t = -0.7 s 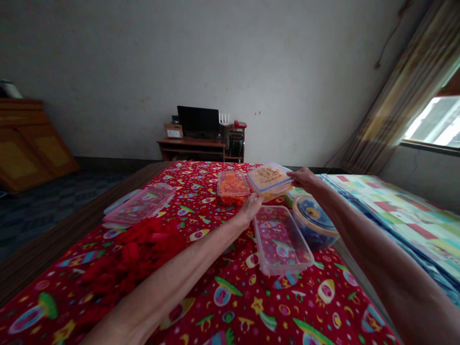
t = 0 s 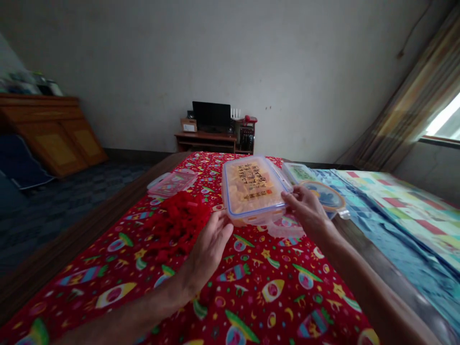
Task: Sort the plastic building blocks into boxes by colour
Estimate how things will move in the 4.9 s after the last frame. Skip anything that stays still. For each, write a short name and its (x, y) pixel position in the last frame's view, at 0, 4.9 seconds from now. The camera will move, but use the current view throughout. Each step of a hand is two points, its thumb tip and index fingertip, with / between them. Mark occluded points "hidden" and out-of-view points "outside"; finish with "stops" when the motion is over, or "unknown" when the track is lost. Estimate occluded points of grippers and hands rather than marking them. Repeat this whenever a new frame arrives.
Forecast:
rectangular blue-rimmed lid with label: (253, 185) (171, 178)
left hand: (236, 223)/(238, 214) (174, 199)/(179, 201)

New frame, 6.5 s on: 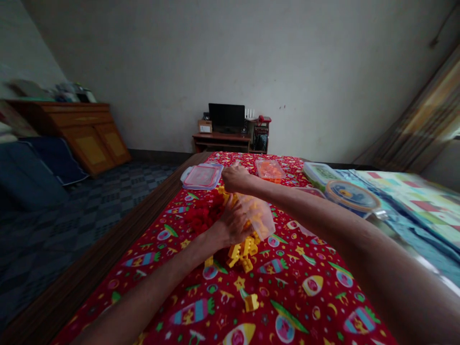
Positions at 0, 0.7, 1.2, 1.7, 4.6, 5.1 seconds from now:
clear rectangular plastic box: (259, 205) (270, 197) (271, 191) (275, 173) (294, 175) (294, 175)
bunch of yellow building blocks: (239, 235) (246, 220) (242, 214) stops
clear rectangular plastic box: (322, 176) (322, 176) (322, 176) hidden (324, 174) (334, 161)
rectangular blue-rimmed lid with label: (323, 172) (323, 172) (323, 172) hidden (324, 170) (335, 155)
bunch of green building blocks: (323, 176) (323, 176) (323, 176) hidden (325, 173) (335, 160)
left hand: (248, 225)/(252, 219) (253, 225)/(249, 224) (282, 310)/(292, 278) (262, 229)/(265, 227) (258, 211)/(265, 215) (254, 212)/(263, 214)

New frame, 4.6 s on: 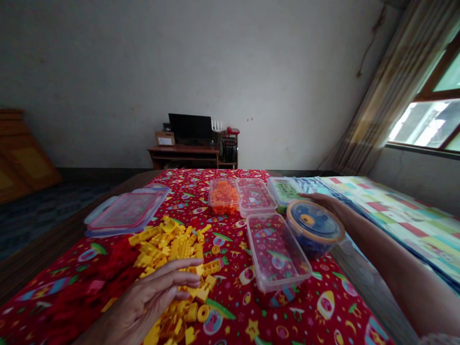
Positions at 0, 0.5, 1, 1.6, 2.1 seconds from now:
clear rectangular plastic box: (287, 195) (295, 179) (304, 163) (175, 269) (132, 312)
rectangular blue-rimmed lid with label: (287, 190) (296, 172) (305, 153) (170, 252) (128, 281)
bunch of green building blocks: (287, 195) (296, 178) (304, 161) (172, 262) (132, 309)
left hand: (177, 288)/(198, 284) (173, 288)/(194, 284) (170, 278)/(191, 272) (154, 251)/(152, 245) (138, 253)/(149, 230)

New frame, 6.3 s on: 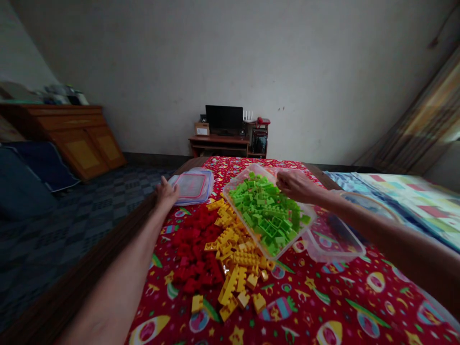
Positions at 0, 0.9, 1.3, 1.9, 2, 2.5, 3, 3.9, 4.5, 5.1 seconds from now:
clear rectangular plastic box: (267, 211) (253, 198) (249, 196) (257, 193) (256, 190) (248, 188) (246, 186) (247, 183) (310, 148) hidden
bunch of green building blocks: (267, 210) (253, 220) (254, 227) (258, 227) (257, 225) (248, 227) (248, 227) (254, 237) (249, 234) (247, 234)
left hand: (178, 182)/(168, 174) (230, 194)/(234, 192) (235, 201)/(234, 200) (249, 226)/(250, 219) (243, 222)/(245, 216) outside outside (264, 229)/(265, 222) (250, 219)/(252, 210) (247, 221)/(252, 211)
right hand: (278, 184)/(279, 189) (241, 182)/(237, 186) (238, 182)/(234, 186) (251, 181)/(243, 178) (254, 179)/(247, 176) (246, 180)/(240, 178) (251, 180)/(241, 177) (255, 174)/(247, 174) (336, 135)/(334, 131) unknown

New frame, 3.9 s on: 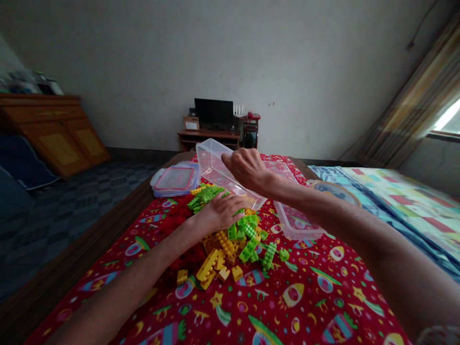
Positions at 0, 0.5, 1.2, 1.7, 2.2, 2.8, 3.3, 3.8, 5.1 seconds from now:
clear rectangular plastic box: (229, 173) (288, 141) hidden hidden (305, 175) stops
round clear plastic tub: (333, 198) (333, 198) (333, 198) (333, 198) (333, 198) (332, 199) (335, 200) hidden (259, 199)
round orange-rimmed lid: (333, 193) (333, 193) (333, 193) (333, 193) (333, 193) (334, 191) (337, 192) hidden (260, 186)
bunch of blue building blocks: hidden (330, 208) (330, 208) (330, 208) (330, 208) (330, 207) (332, 208) hidden (256, 202)
left hand: (244, 214)/(246, 208) (232, 206)/(235, 199) (230, 208)/(235, 199) (230, 207)/(235, 200) (229, 207)/(235, 200) (230, 206)/(235, 200) (231, 206)/(235, 200) (235, 200)/(237, 191) (237, 188)/(228, 199)
right hand: (234, 164)/(228, 164) (309, 129)/(308, 126) unknown

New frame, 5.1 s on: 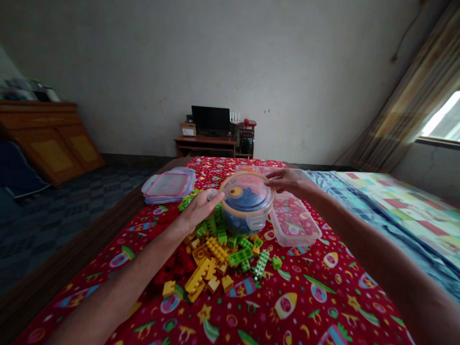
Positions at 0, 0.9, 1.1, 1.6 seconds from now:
round clear plastic tub: (247, 206) (246, 200) (245, 194) (229, 186)
round orange-rimmed lid: (247, 193) (201, 156) (192, 155) (178, 150)
bunch of blue building blocks: (246, 209) (247, 197) (243, 195) (212, 211)
left hand: (228, 195)/(218, 206) (178, 162)/(175, 166) (170, 163)/(168, 163) (155, 159)/(156, 160)
right hand: (262, 184)/(264, 185) (264, 181)/(260, 179) (253, 175)/(249, 173) (220, 184)/(214, 184)

